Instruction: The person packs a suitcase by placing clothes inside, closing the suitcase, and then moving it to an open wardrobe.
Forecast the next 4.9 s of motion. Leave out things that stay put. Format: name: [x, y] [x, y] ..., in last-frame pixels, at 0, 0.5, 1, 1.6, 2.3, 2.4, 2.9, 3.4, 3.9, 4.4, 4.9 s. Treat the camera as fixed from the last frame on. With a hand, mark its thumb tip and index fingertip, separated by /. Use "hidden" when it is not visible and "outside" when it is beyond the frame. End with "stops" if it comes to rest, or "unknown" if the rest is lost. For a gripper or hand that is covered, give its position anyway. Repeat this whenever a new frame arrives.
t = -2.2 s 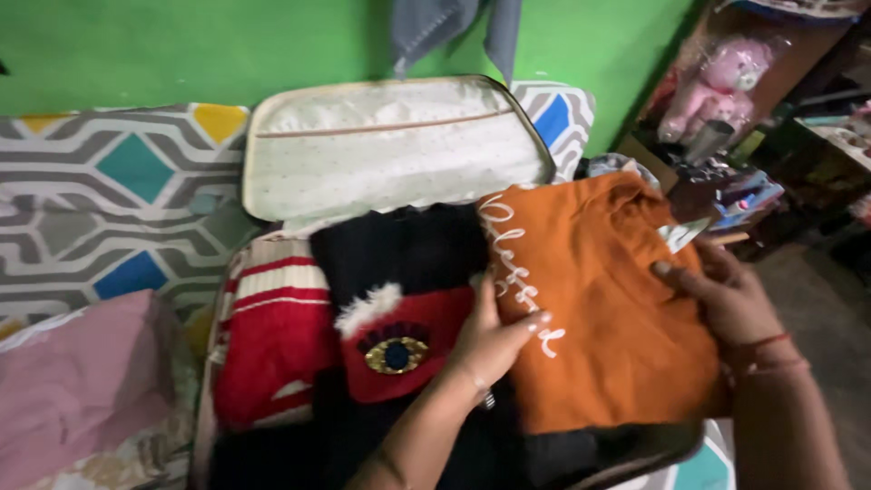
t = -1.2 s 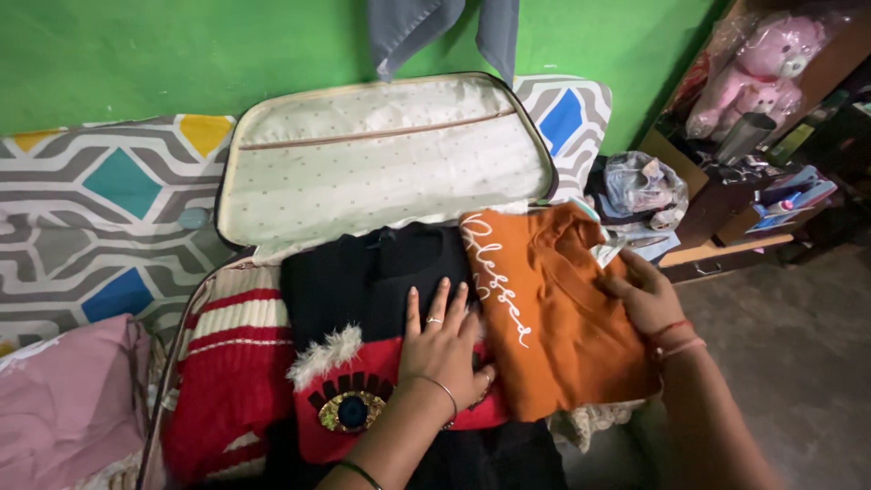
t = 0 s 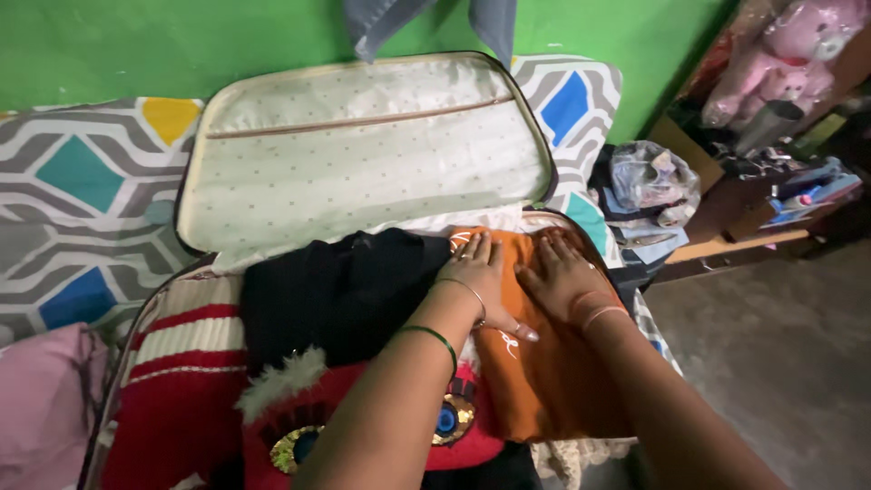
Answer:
orange shirt with white lettering: [544, 333] [551, 337] [569, 309] [574, 308] [572, 324] [558, 319] [556, 341] [554, 316] [549, 300] [545, 292] [484, 383]
left hand: [525, 339]/[494, 237] [511, 317]/[491, 233] [468, 303]/[473, 264] [487, 298]/[477, 267] [505, 284]/[485, 230] [533, 309]/[500, 233] [523, 387]/[517, 279] [530, 399]/[516, 274] [524, 395]/[518, 275] [521, 378]/[513, 264] [274, 354]/[150, 242]
right hand: [521, 269]/[546, 235] [517, 290]/[531, 250] [487, 313]/[524, 248] [533, 296]/[543, 241] [511, 298]/[509, 250] [546, 274]/[561, 235] [571, 310]/[592, 272] [549, 379]/[589, 302] [541, 371]/[580, 299] [540, 340]/[571, 278] [335, 343]/[371, 248]

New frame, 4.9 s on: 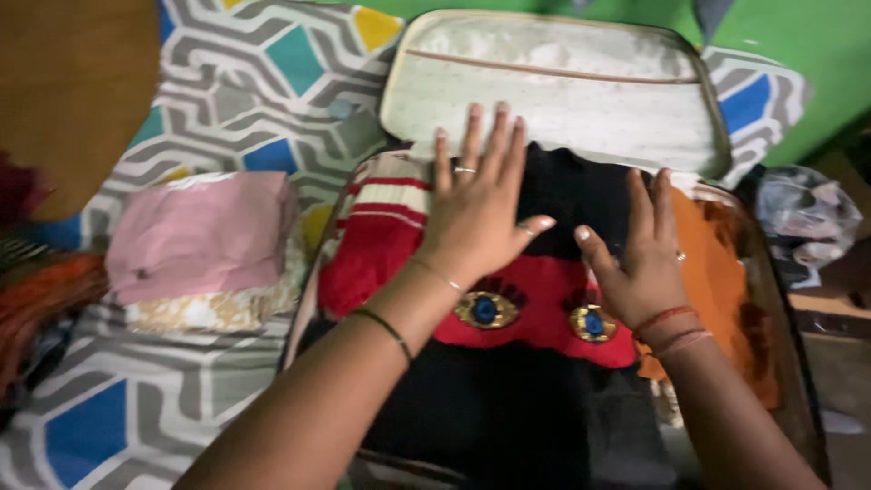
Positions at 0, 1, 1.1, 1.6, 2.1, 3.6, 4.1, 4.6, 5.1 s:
yellow and white floral garment: [211, 310] [211, 310] [211, 310] [211, 310] [211, 310] [247, 282] [263, 223] [404, 238] [751, 341]
pink sweatshirt: [201, 234] [201, 234] [201, 234] [248, 267] [248, 262] [201, 208] stops
left hand: [548, 226]/[514, 123] [210, 301]/[157, 259] [212, 299]/[162, 260] [251, 335]/[209, 274] [257, 324]/[215, 277] [210, 297]/[227, 306] [209, 265]/[235, 257] [323, 256]/[345, 228] [563, 295]/[573, 229]
right hand: [581, 236]/[638, 173] [251, 298]/[241, 242] [257, 295]/[249, 243] [292, 273]/[317, 259] [263, 272]/[283, 265] [283, 271]/[283, 280] [325, 249]/[323, 229] [496, 272]/[501, 232] [730, 353]/[744, 302]

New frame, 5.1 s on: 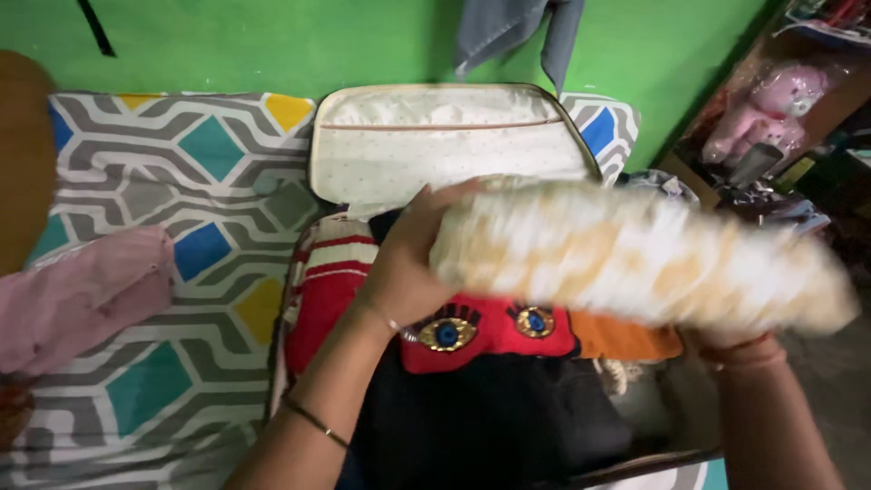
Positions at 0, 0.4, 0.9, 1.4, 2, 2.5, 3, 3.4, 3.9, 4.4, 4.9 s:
yellow and white floral garment: [640, 259] [578, 310] [598, 255] [597, 247] [584, 260] [616, 287] [598, 323] [638, 322] [763, 271] [756, 296] [751, 322]
left hand: [488, 270]/[478, 210] [514, 335]/[529, 284] [573, 255]/[524, 264] [572, 222]/[512, 244] [568, 236]/[509, 261] [612, 238]/[551, 240] [529, 253]/[482, 245] [621, 274]/[562, 218] [714, 233]/[661, 192] [704, 265]/[651, 250] [806, 294]/[768, 252]
right hand: [637, 280]/[636, 236] [636, 326]/[613, 298] [640, 284]/[625, 277] [662, 261]/[678, 242] [585, 264]/[597, 219] [624, 263]/[607, 244] [611, 279]/[589, 277] [686, 306]/[631, 268] [790, 269]/[818, 193] [766, 274]/[820, 254] [749, 312]/[766, 314]

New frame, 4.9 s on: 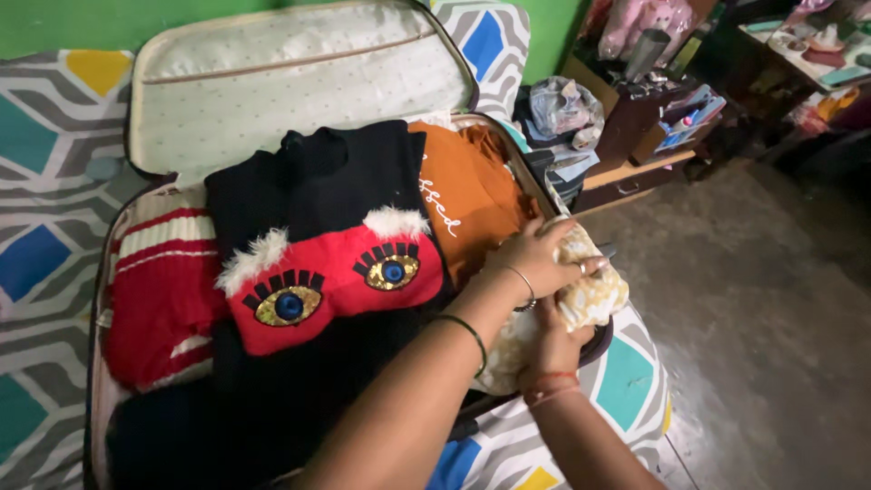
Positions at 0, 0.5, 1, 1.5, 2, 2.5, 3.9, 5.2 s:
yellow and white floral garment: [558, 299] [548, 320] [567, 309] [563, 309] [565, 339] [558, 346] [567, 367] [527, 365]
left hand: [597, 267]/[570, 219] [588, 274]/[564, 215] [556, 375]/[541, 259] [578, 359]/[566, 289] [538, 384]/[536, 290] [537, 394]/[542, 313] [526, 336]/[529, 294] [510, 377]/[491, 276]
right hand: [545, 292]/[573, 288] [585, 241]/[590, 212] [593, 269]/[600, 261] [580, 299]/[586, 287] [600, 333]/[569, 274] [586, 366]/[554, 288] [611, 344]/[578, 287] [504, 284]/[524, 229]

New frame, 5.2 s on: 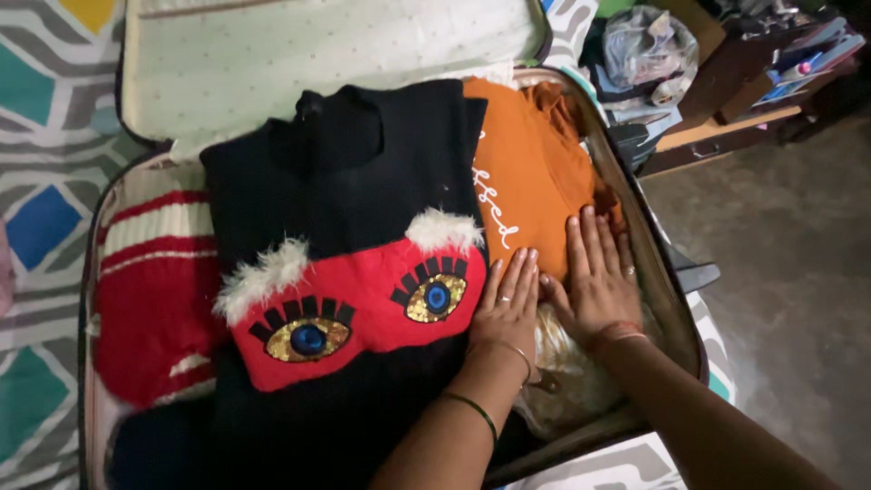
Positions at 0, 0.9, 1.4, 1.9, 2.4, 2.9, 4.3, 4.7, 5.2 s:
yellow and white floral garment: [565, 367] [562, 338] [504, 344] stops
pink sweatshirt: [5, 279] [5, 279] [5, 279] [5, 279] [5, 279] outside outside [39, 166] [437, 220]
left hand: [539, 375]/[529, 262] [518, 339]/[530, 282] [392, 299]/[383, 214] outside outside outside outside outside [271, 251]/[298, 233]
right hand: [545, 274]/[577, 214] [561, 363]/[566, 264] [425, 287]/[427, 171] outside outside outside outside [112, 117]/[56, 119] [558, 204]/[537, 194]

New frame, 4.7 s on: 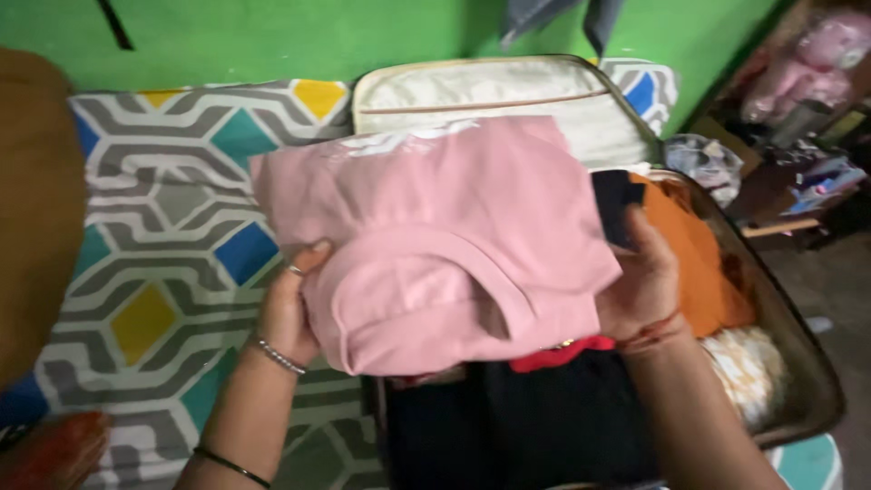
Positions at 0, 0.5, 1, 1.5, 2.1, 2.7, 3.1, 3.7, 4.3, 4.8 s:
pink sweatshirt: [435, 245] [682, 295] [695, 355] [700, 256] [716, 278] [716, 290] [704, 313] [706, 291] [727, 268] [718, 262]
left hand: [320, 247]/[345, 245] [630, 305]/[625, 295] [688, 352]/[665, 321] [702, 164]/[707, 145] [711, 216]/[680, 183] [709, 224]/[662, 186] [700, 228]/[650, 210] [678, 213]/[660, 197] [664, 214]/[638, 189] [655, 261]/[635, 213]
right hand: [623, 223]/[544, 221] [839, 283]/[796, 275] [801, 351]/[760, 353] [756, 328]/[728, 310] [762, 337]/[760, 334] [722, 207]/[711, 194] [690, 239]/[671, 222] [712, 217]/[706, 198] [677, 315]/[671, 265] [698, 325]/[680, 263]

